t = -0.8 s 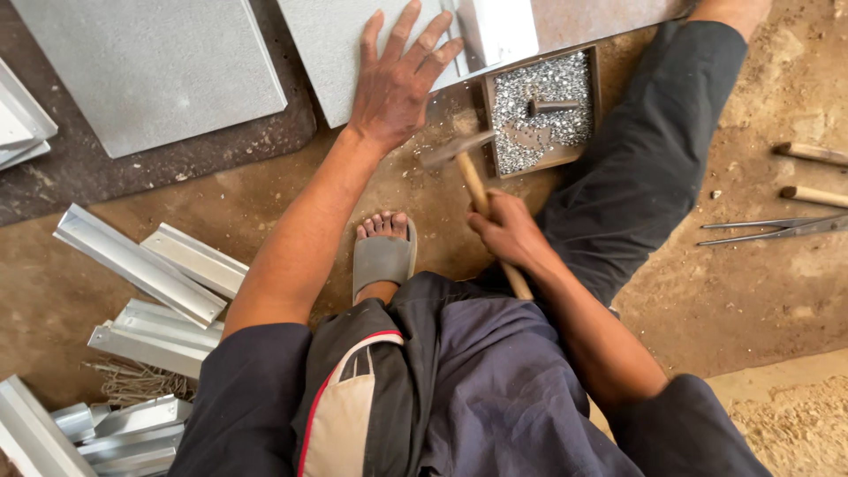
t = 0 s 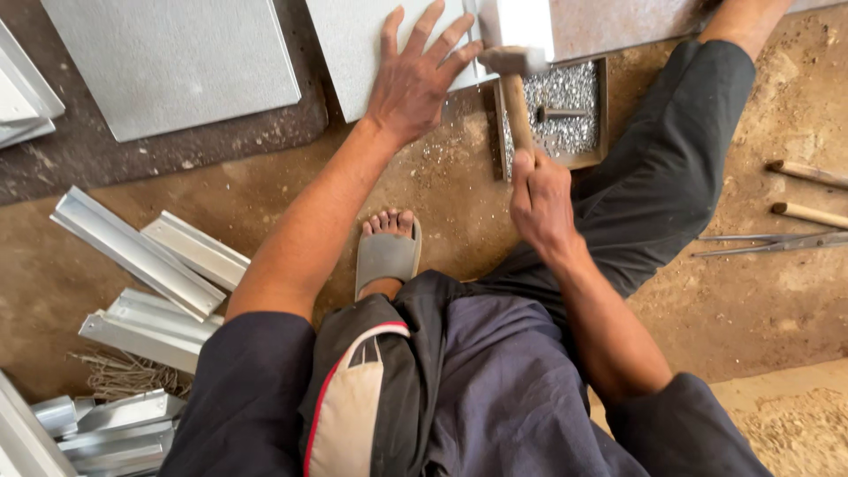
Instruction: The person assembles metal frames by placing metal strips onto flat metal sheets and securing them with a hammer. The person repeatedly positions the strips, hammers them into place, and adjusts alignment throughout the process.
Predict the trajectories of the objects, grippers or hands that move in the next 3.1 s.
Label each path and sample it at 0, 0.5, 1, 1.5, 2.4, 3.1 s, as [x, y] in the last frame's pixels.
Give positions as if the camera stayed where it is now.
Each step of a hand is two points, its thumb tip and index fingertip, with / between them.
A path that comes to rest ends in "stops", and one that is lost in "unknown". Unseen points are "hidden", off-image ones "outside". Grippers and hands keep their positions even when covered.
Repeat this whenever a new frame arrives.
wooden-handled hammer: [518, 117] [534, 132] [573, 173] [583, 177] [469, 202] [469, 202]
left hand: [430, 77]/[476, 45] [427, 79]/[470, 49] [429, 79]/[471, 47] [430, 74]/[476, 47] [424, 258]/[432, 222] [266, 196]/[236, 172]
right hand: [518, 159]/[517, 181] [550, 171]/[521, 198] [538, 178]/[523, 190] [553, 176]/[535, 202] [491, 149]/[499, 157] [481, 176]/[496, 180]

